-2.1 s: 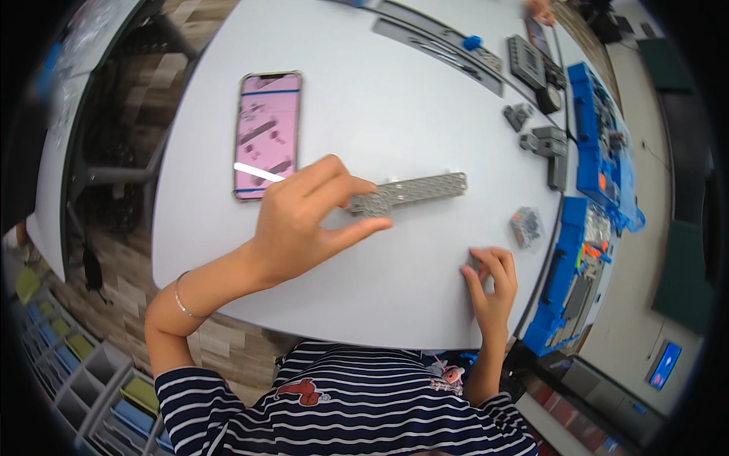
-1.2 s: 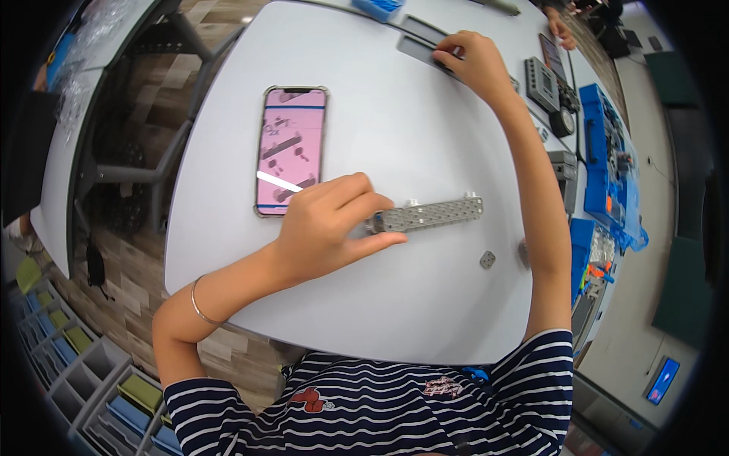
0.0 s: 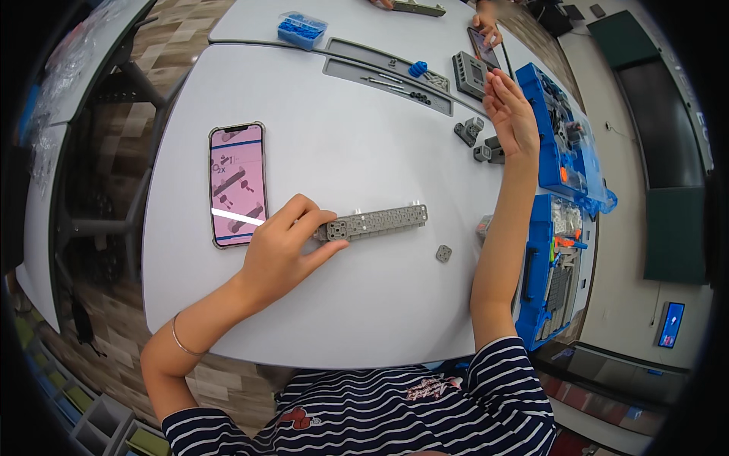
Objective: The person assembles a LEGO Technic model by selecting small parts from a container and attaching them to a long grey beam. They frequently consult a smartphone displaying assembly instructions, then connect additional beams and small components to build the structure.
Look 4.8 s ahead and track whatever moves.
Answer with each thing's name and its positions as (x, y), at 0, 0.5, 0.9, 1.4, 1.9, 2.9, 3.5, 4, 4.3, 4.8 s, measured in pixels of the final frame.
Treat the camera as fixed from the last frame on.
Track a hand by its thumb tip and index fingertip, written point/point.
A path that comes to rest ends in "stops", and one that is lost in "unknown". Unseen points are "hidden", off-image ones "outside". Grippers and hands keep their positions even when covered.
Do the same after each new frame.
tiny metal pin: (490, 72) (546, 91) (542, 88) (333, 213) hidden hidden hidden (342, 211) (359, 209) (345, 220)
left hand: (340, 246)/(330, 220) (338, 245)/(329, 219) (339, 240)/(327, 215) (340, 245)/(331, 215) (334, 243)/(326, 219) (314, 254)/(310, 228) (315, 251)/(314, 225) (337, 251)/(329, 225) (347, 251)/(338, 223) (347, 249)/(336, 223)
right hand: (496, 80)/(491, 71) (546, 98)/(543, 90) (539, 92)/(535, 85) (346, 217)/(336, 205) (337, 229)/(333, 219) (327, 246)/(318, 230) (326, 249)/(321, 235) (363, 229)/(350, 214) (375, 211)/(366, 199) (416, 173)/(413, 162)

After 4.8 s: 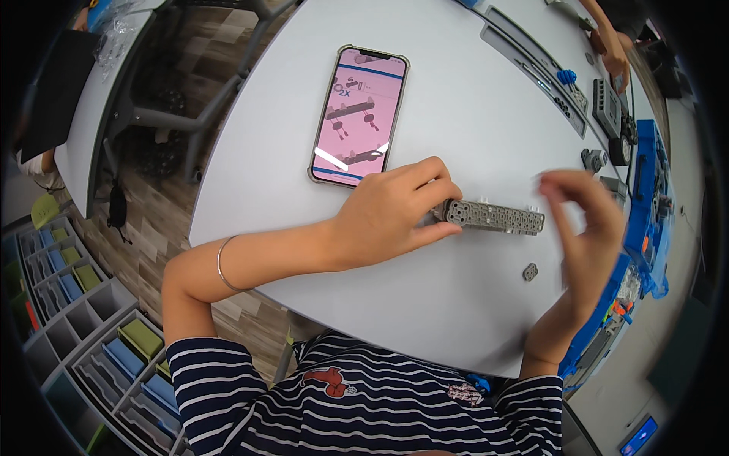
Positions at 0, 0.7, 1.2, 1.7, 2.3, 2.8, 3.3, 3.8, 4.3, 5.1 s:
small grey square plate: (458, 212) (450, 208) (443, 206) (447, 204) (454, 202) (460, 194) (461, 199) (475, 195) (473, 200) (477, 206)
tiny metal pin: (480, 206) (451, 211) hidden hidden hidden hidden hidden hidden hidden hidden
left hand: (452, 232)/(453, 201) (446, 223)/(452, 195) (441, 222)/(446, 195) (430, 219)/(447, 194) (436, 217)/(456, 190) (439, 201)/(450, 187) (444, 203)/(449, 200) (453, 212)/(464, 194) (447, 213)/(460, 198) (450, 222)/(461, 202)
right hand: (554, 187)/(556, 174) (464, 219)/(458, 208) (456, 233)/(453, 211) (448, 242)/(452, 223) (456, 233)/(461, 214) (461, 216)/(468, 206) (455, 218)/(463, 213) (467, 224)/(474, 214) (464, 222)/(472, 216) (478, 221)/(479, 199)

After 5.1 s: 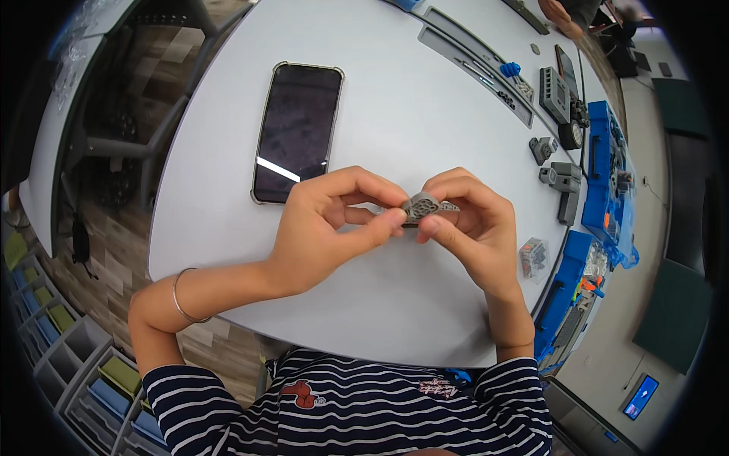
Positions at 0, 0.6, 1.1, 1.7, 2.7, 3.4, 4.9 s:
small grey square plate: (420, 206) (413, 207) (409, 204) (412, 175) (409, 136) (407, 135) (427, 151)
left hand: (394, 225)/(403, 204) (388, 218)/(398, 193) (389, 216)/(395, 192) (391, 197)/(414, 155) (404, 150)/(407, 125) (400, 150)/(402, 121) (424, 168)/(432, 136)
right hand: (422, 220)/(422, 199) (411, 218)/(412, 199) (409, 218)/(411, 198) (419, 184)/(410, 164) (472, 58)/(472, 54) (483, 53)/(488, 52) (439, 158)/(441, 153)

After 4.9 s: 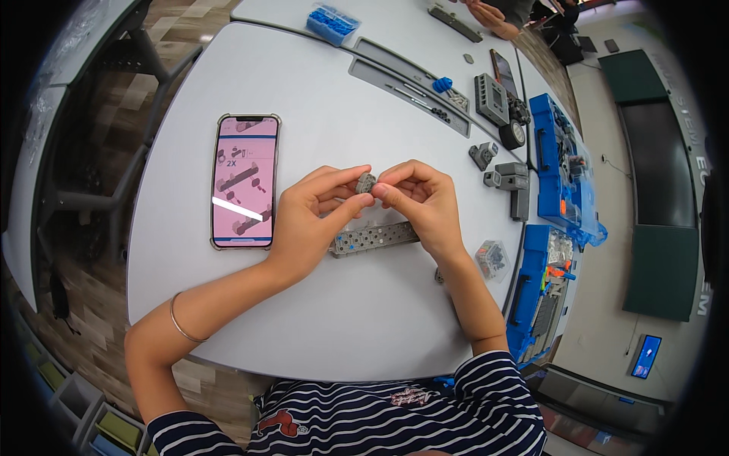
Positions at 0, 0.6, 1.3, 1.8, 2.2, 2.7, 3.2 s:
small grey square plate: (366, 184) (364, 183) (366, 184) (365, 184) (377, 155) (397, 131) (388, 146)
left hand: (364, 200)/(369, 168) (363, 196)/(369, 171) (363, 187)/(369, 167) (363, 187)/(369, 166) (371, 163)/(372, 149) (388, 134)/(390, 129) (389, 146)/(388, 132)
right hand: (377, 189)/(379, 183) (373, 185)/(374, 181) (380, 184)/(370, 175) (376, 180)/(368, 172) (384, 161)/(376, 141) (401, 143)/(392, 127) (395, 150)/(385, 144)

